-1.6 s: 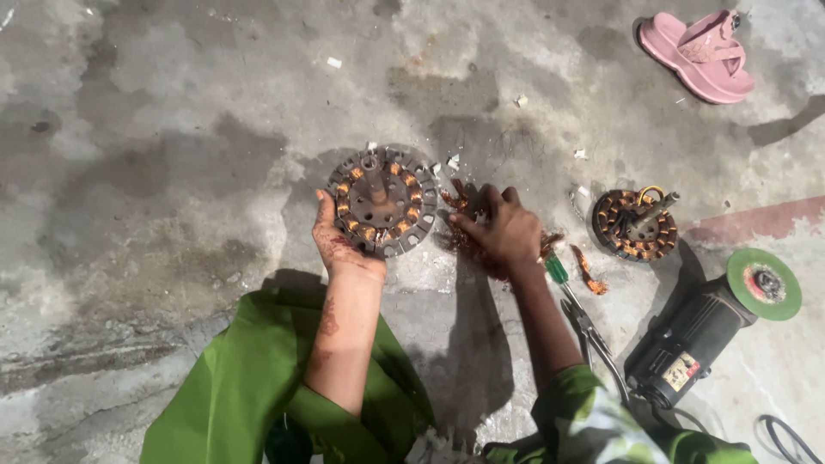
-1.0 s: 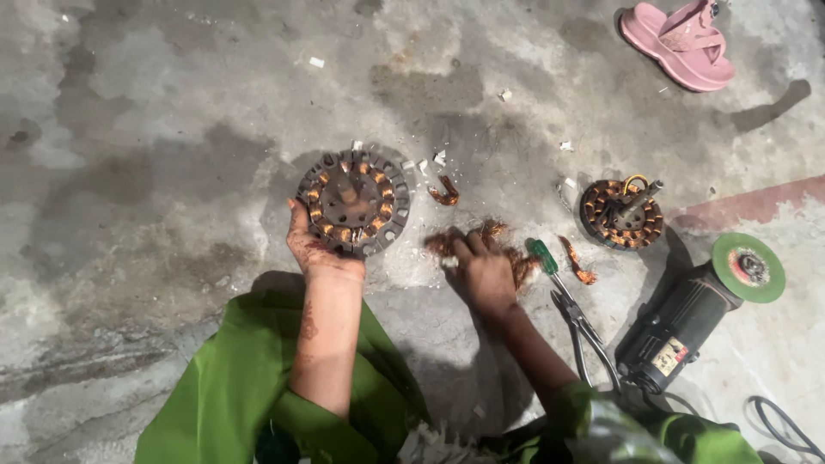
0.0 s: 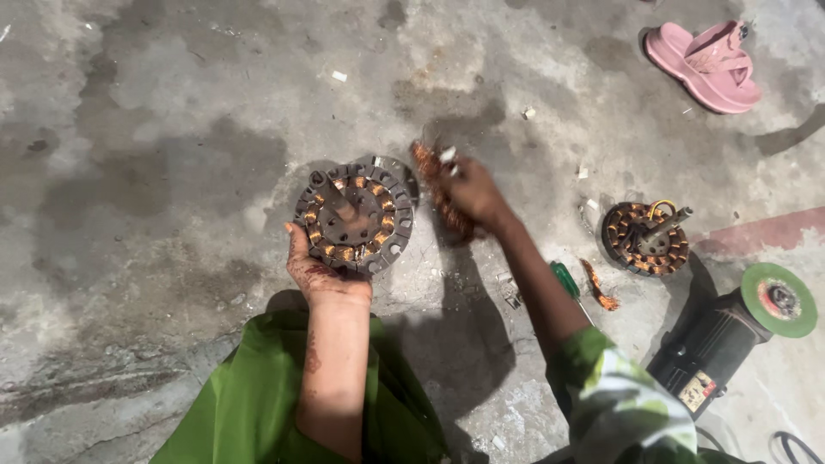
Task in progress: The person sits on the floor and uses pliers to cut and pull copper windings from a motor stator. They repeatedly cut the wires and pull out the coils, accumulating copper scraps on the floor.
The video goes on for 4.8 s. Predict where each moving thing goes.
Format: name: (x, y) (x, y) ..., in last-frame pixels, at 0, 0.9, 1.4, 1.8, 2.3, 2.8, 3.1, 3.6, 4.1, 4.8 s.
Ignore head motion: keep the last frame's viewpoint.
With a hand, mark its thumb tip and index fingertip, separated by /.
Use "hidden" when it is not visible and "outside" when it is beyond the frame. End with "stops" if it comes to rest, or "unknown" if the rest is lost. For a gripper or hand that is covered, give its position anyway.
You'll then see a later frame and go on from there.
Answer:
grey motor stator with inner copper coils: (353, 219) (345, 216) (328, 213) (329, 209) (329, 209) (330, 211) (328, 211) (338, 223) (343, 216) (320, 217)
bunch of copper wire scraps: (445, 191) (448, 205) (440, 212) (446, 248) (446, 217) (441, 186) (455, 248) (420, 255) (411, 248) (390, 162)
left hand: (286, 222)/(319, 201) (275, 224)/(310, 200) (259, 228)/(293, 197) (260, 224)/(294, 195) (262, 224)/(295, 195) (261, 225)/(294, 197) (258, 224)/(291, 195) (269, 236)/(304, 205) (268, 234)/(303, 205) (251, 241)/(283, 206)
right hand: (440, 170)/(435, 169) (432, 190)/(442, 196) (387, 253)/(387, 211) (469, 312)/(449, 246) (389, 285)/(392, 239) (447, 173)/(446, 166) (496, 219)/(506, 192) (373, 276)/(383, 250) (392, 217)/(393, 202) (378, 138)/(387, 142)

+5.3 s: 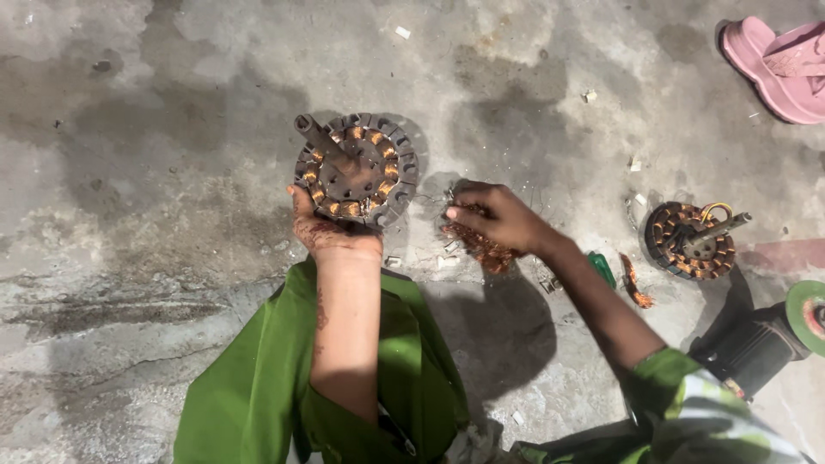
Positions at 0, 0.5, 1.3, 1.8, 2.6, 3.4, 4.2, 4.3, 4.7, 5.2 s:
grey motor stator with inner copper coils: (356, 170) (372, 186) (362, 167) (361, 172) (383, 172) (387, 188) (384, 178) (390, 178) (404, 175) (410, 192)
bunch of copper wire scraps: (483, 240) (467, 239) (432, 221) (500, 233) (529, 209) (478, 217) (482, 197) (482, 196) (451, 219) hidden
left hand: (289, 188)/(325, 153) (306, 193)/(343, 163) (294, 176)/(330, 148) (293, 184)/(328, 160) (319, 175)/(351, 148) (323, 182)/(356, 162) (319, 182)/(354, 157) (324, 179)/(359, 156) (337, 169)/(370, 150) (344, 187)/(378, 169)
right hand: (448, 220)/(447, 222) (412, 251)/(425, 238) (394, 258)/(397, 236) (466, 238)/(477, 224) (570, 168)/(550, 169) (475, 219)/(486, 204) (466, 181)/(478, 172) (470, 178)/(483, 173) (446, 198)/(459, 167) (421, 202)/(446, 180)

